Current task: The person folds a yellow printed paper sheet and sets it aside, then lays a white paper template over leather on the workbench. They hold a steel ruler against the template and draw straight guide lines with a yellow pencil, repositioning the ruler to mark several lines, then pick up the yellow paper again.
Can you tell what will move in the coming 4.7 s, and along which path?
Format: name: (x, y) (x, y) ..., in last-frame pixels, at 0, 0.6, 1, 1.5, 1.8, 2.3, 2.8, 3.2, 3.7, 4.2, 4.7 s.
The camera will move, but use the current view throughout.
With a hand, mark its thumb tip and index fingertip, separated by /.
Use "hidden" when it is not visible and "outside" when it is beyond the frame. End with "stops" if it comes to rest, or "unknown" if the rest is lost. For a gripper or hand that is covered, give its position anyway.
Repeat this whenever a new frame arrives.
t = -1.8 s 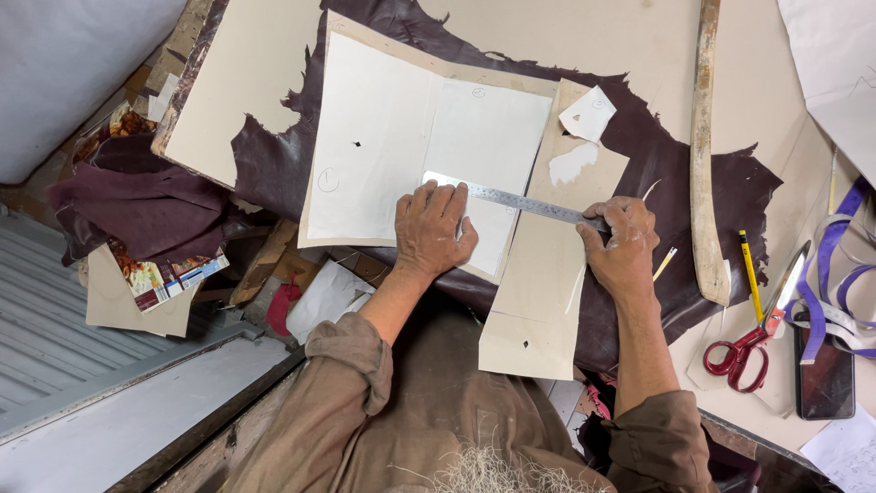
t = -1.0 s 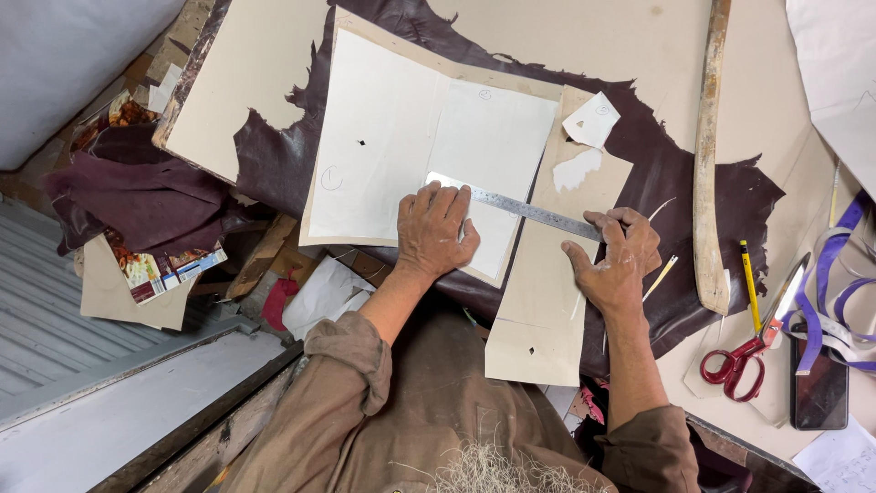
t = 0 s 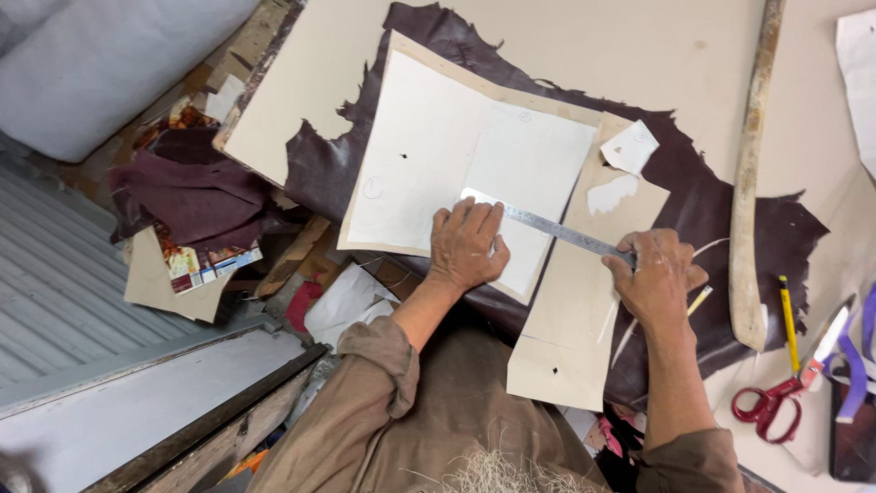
steel ruler: (550, 227) (557, 229) (559, 234) (562, 236) (560, 236) (564, 239) (562, 238) (564, 238) (554, 235) (566, 230) (564, 217)
left hand: (495, 239)/(498, 206) (500, 243)/(520, 216) (502, 239)/(524, 225) (499, 243)/(525, 226) (496, 245)/(524, 227) (493, 246)/(522, 228) (491, 246)/(521, 228) (493, 245)/(523, 227) (494, 241)/(525, 231) (487, 236)/(513, 205) (496, 234)/(514, 203)
right hand: (604, 263)/(621, 251) (610, 263)/(630, 247) (605, 268)/(622, 255) (607, 269)/(642, 255) (620, 276)/(645, 262) (618, 287)/(617, 275) (618, 284)/(618, 273) (619, 283)/(619, 272) (630, 283)/(634, 289) (634, 263)/(647, 240) (650, 266)/(646, 252)

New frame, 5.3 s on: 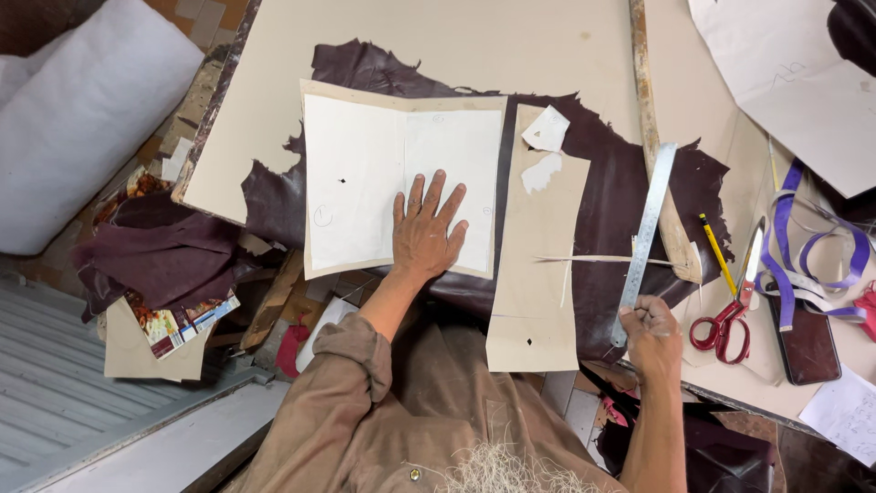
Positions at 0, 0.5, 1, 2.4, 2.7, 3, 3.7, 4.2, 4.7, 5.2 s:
steel ruler: (643, 244) (597, 271) (634, 254) (628, 268) (628, 268) (628, 268) (628, 268) (628, 268) (628, 268) (644, 252)
left hand: (466, 222)/(465, 182) (457, 217)/(456, 177) (463, 230)/(463, 188) (514, 181)/(514, 142) (522, 167)/(517, 135) (514, 172)/(512, 130) (513, 165)/(518, 121) (514, 175)/(514, 129) (512, 177)/(513, 130) (501, 162)/(508, 124)
right hand: (624, 307)/(625, 307) (581, 333)/(583, 331) (624, 316)/(642, 306) (553, 360)/(544, 363) (556, 362)/(548, 361) (545, 364)/(541, 361) (551, 364)/(547, 360) (552, 364)/(546, 363) (608, 365)/(606, 383) (612, 322)/(633, 319)

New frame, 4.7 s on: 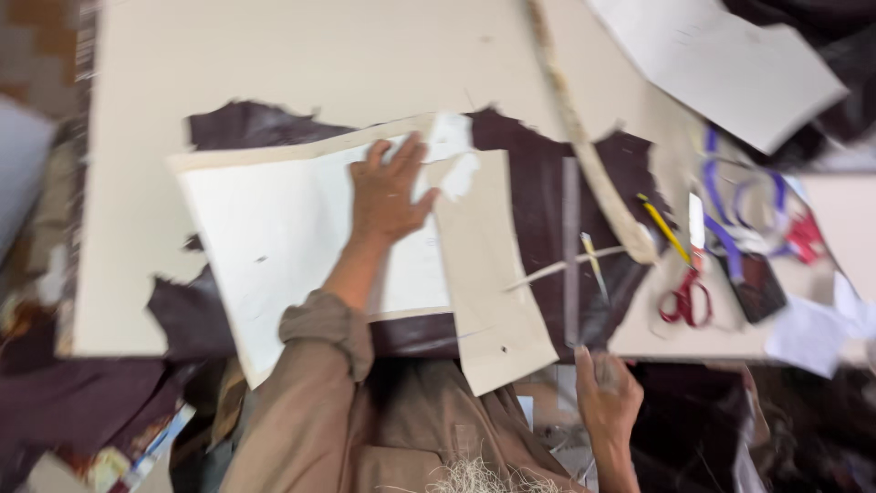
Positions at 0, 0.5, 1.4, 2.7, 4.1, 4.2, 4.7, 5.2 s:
steel ruler: (571, 252) (581, 231) (546, 221) (492, 238) (471, 245) (469, 246) (467, 248) (465, 252)
left hand: (435, 194)/(422, 145) (420, 184)/(415, 143) (522, 405)/(501, 389) (494, 262)/(484, 195) (474, 278)/(460, 207) (473, 279)/(461, 209) (469, 280)/(460, 212) (468, 274)/(461, 211)
right hand: (578, 349)/(581, 366) (570, 306)/(588, 296) (543, 291)/(544, 287) (498, 310)/(508, 291) (484, 319)/(489, 301) (483, 319)/(488, 302) (476, 324)/(484, 304) (599, 280)/(603, 273)

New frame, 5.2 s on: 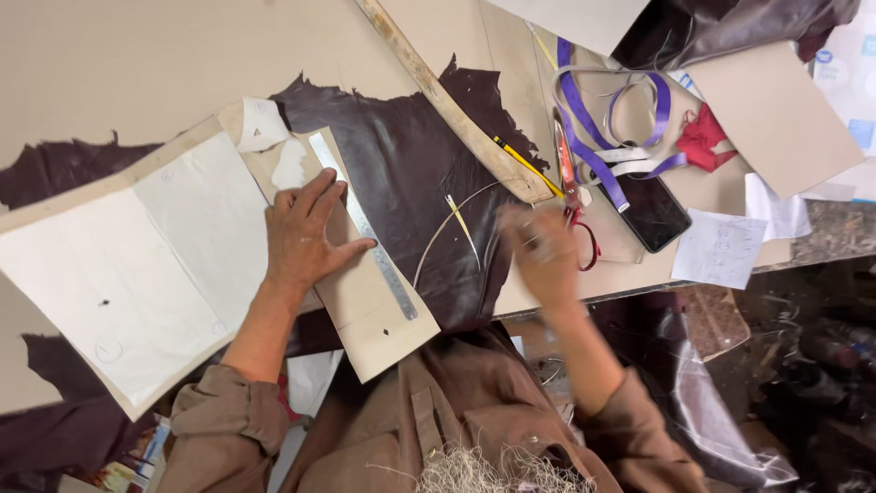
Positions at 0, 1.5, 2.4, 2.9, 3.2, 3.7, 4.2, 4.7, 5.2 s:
steel ruler: (361, 226) (382, 209) (398, 202) (383, 208) (370, 218) (375, 221) (342, 240) (348, 237) (347, 235)
yellow pencil: (528, 167) (487, 84) (337, 224) (339, 122) (414, 222) (417, 230) (385, 251) (388, 252) (411, 239)
left hand: (372, 247)/(342, 185) (473, 224)/(417, 211) (498, 226)/(439, 194) (466, 226)/(415, 207) (341, 286)/(301, 233) (366, 299)/(319, 219) (366, 297)/(309, 202) (373, 295)/(335, 213) (369, 291)/(333, 213)
right hand: (495, 227)/(497, 219) (502, 76)/(505, 71) (343, 203)/(346, 195) (362, 141)/(361, 138) (400, 242)/(382, 214) (393, 259)/(380, 222) (361, 274)/(349, 236) (366, 275)/(356, 236) (421, 214)/(412, 221)

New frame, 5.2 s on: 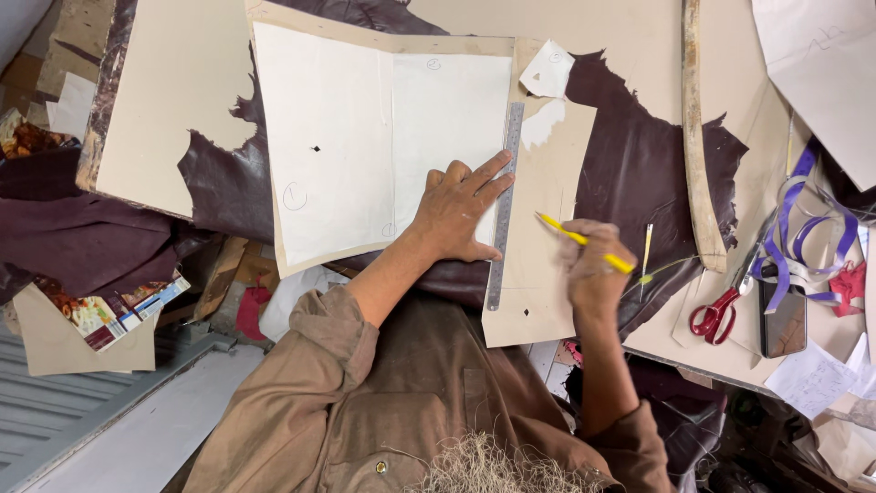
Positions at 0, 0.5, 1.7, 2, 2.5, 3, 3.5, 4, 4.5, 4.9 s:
steel ruler: (505, 205) (505, 208) (504, 194) (506, 193) (535, 191) (629, 232) (573, 224) (457, 191) (437, 185) (445, 185)
yellow pencil: (586, 242) (548, 268) (516, 258) (505, 255) (562, 275) (678, 303) (661, 245) (535, 198) (517, 196) (525, 201)
white paper template with cardboard border: (389, 142) (389, 142) (389, 142) (389, 142) (389, 142) (389, 142) (389, 142) (367, 144) stops
left hand: (491, 263)/(507, 180) (491, 266)/(507, 181) (486, 246)/(506, 168) (495, 237)/(505, 163) (476, 224)/(499, 158) (487, 237)/(497, 217) (495, 266)/(498, 247) (374, 215)/(362, 194) (383, 222)/(369, 188) (381, 222)/(368, 190)
right hand: (609, 226)/(574, 225) (540, 239)/(527, 238) (487, 260)/(514, 244) (489, 259)/(509, 239) (548, 266)/(554, 255) (657, 277)/(662, 276) (627, 235)/(635, 229) (510, 201)/(513, 188) (489, 199)/(494, 184) (497, 207)/(502, 184)

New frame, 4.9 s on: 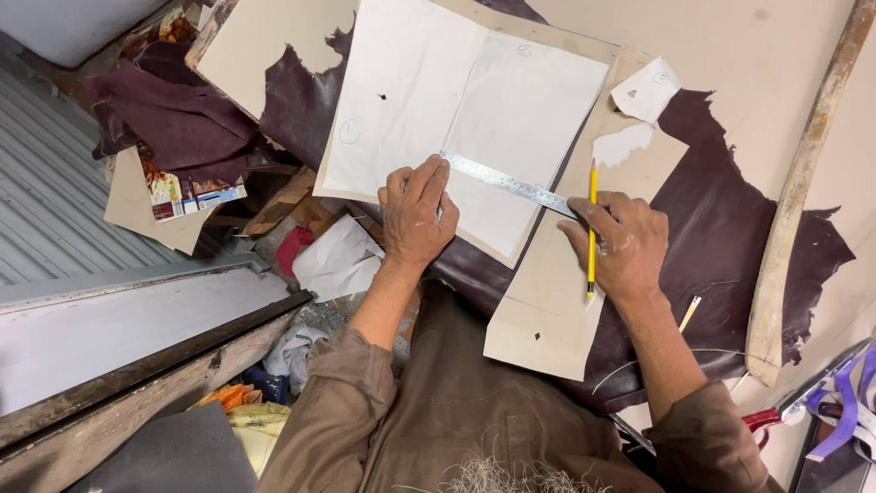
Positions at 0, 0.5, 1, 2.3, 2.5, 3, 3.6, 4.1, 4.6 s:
steel ruler: (517, 186) (513, 192) (512, 191) (512, 182) (515, 181) (590, 202) (565, 221) (585, 233) (585, 243)
yellow pencil: (593, 230) (587, 244) (597, 239) (577, 217) (579, 214) (652, 257) (628, 268) (680, 284) (677, 300)
left hand: (444, 200)/(444, 166) (442, 202)/(442, 167) (443, 202)/(444, 166) (444, 190)/(446, 159) (448, 189)/(450, 156) (460, 202)/(456, 177) (501, 249)/(505, 244) (531, 246)/(553, 220) (522, 246)/(538, 222)
right hand: (561, 226)/(576, 204) (574, 231)/(567, 219) (574, 230)/(577, 214) (572, 219)/(578, 199) (575, 214)/(577, 196) (641, 251)/(649, 239) (623, 252)/(625, 246) (661, 269)/(682, 264) (655, 289)/(682, 289)

